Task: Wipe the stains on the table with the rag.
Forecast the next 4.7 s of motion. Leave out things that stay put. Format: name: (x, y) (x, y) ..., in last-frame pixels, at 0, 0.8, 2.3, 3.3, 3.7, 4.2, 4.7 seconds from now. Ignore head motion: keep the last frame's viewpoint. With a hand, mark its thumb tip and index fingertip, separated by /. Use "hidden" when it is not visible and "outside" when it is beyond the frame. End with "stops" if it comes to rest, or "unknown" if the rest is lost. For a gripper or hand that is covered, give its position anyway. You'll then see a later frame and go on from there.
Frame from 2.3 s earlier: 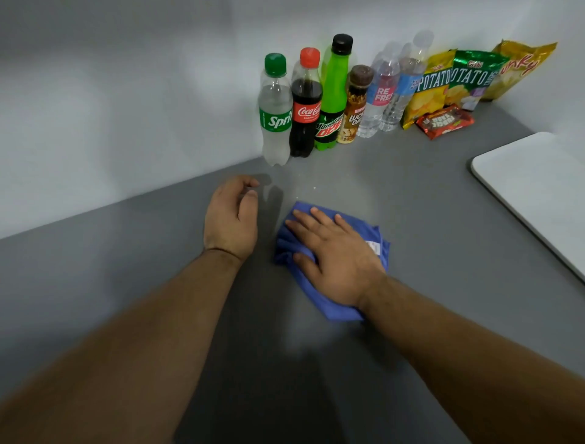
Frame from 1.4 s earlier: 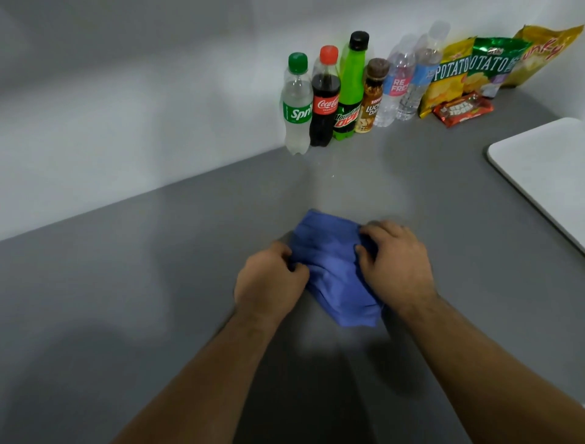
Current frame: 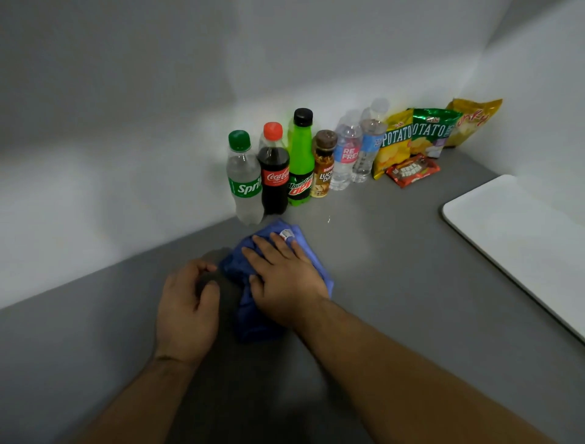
blue rag: (274, 275) (381, 233) (324, 429) outside outside (504, 322) (417, 236)
left hand: (210, 282)/(216, 270) (254, 273)/(251, 259) (244, 305)/(238, 287) (374, 377)/(363, 338) (393, 360)/(369, 321) (392, 360)/(372, 320) (389, 359)/(373, 315)
right hand: (254, 274)/(248, 245) (351, 226)/(362, 203) outside/(279, 388) (519, 416)/(525, 371) (555, 387)/(567, 348) (465, 302)/(470, 268) (389, 225)/(398, 202)

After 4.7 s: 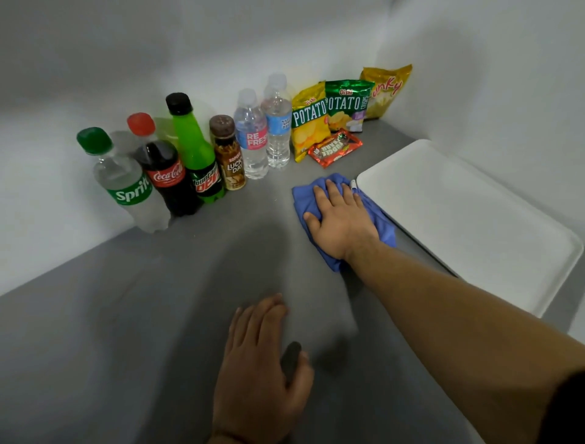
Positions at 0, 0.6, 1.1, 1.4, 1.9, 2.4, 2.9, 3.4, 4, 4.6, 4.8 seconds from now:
blue rag: (340, 218) (237, 242) (175, 316) (163, 328) (161, 356) (149, 353) (168, 373) outside outside outside (418, 426)
left hand: (302, 357)/(288, 312) (261, 343)/(250, 314) (110, 357)/(119, 329) (126, 345)/(145, 308) (147, 390)/(138, 337) (147, 387)/(131, 331) (179, 419)/(151, 357) outside outside outside outside
right hand: (309, 211)/(319, 185) (199, 250)/(205, 218) (130, 366)/(104, 337) (186, 321)/(184, 290) (183, 365)/(164, 321) (169, 359)/(154, 315) (192, 386)/(177, 338) outside outside outside (392, 441)/(371, 382)

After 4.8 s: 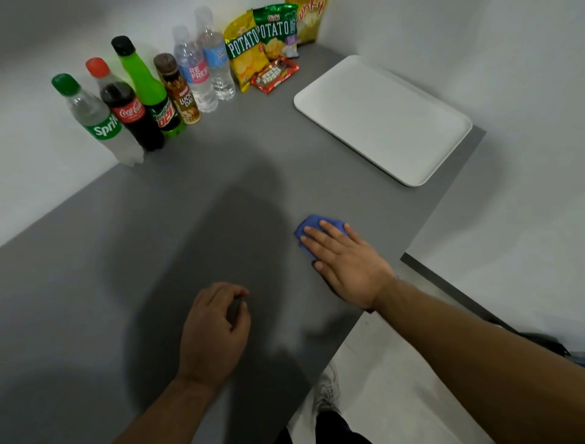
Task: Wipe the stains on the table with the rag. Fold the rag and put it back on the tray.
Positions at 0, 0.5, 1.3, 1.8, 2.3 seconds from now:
blue rag: (336, 252) (369, 208) (399, 208) (452, 150) (449, 127)
left hand: (241, 305)/(244, 297) (286, 288)/(287, 278) (373, 197)/(380, 167) (415, 159)/(410, 160) (437, 146)/(426, 133)
right hand: (319, 262)/(307, 235) (353, 215)/(341, 192) (428, 212)/(425, 209) (485, 118)/(498, 99) (480, 114)/(472, 110)

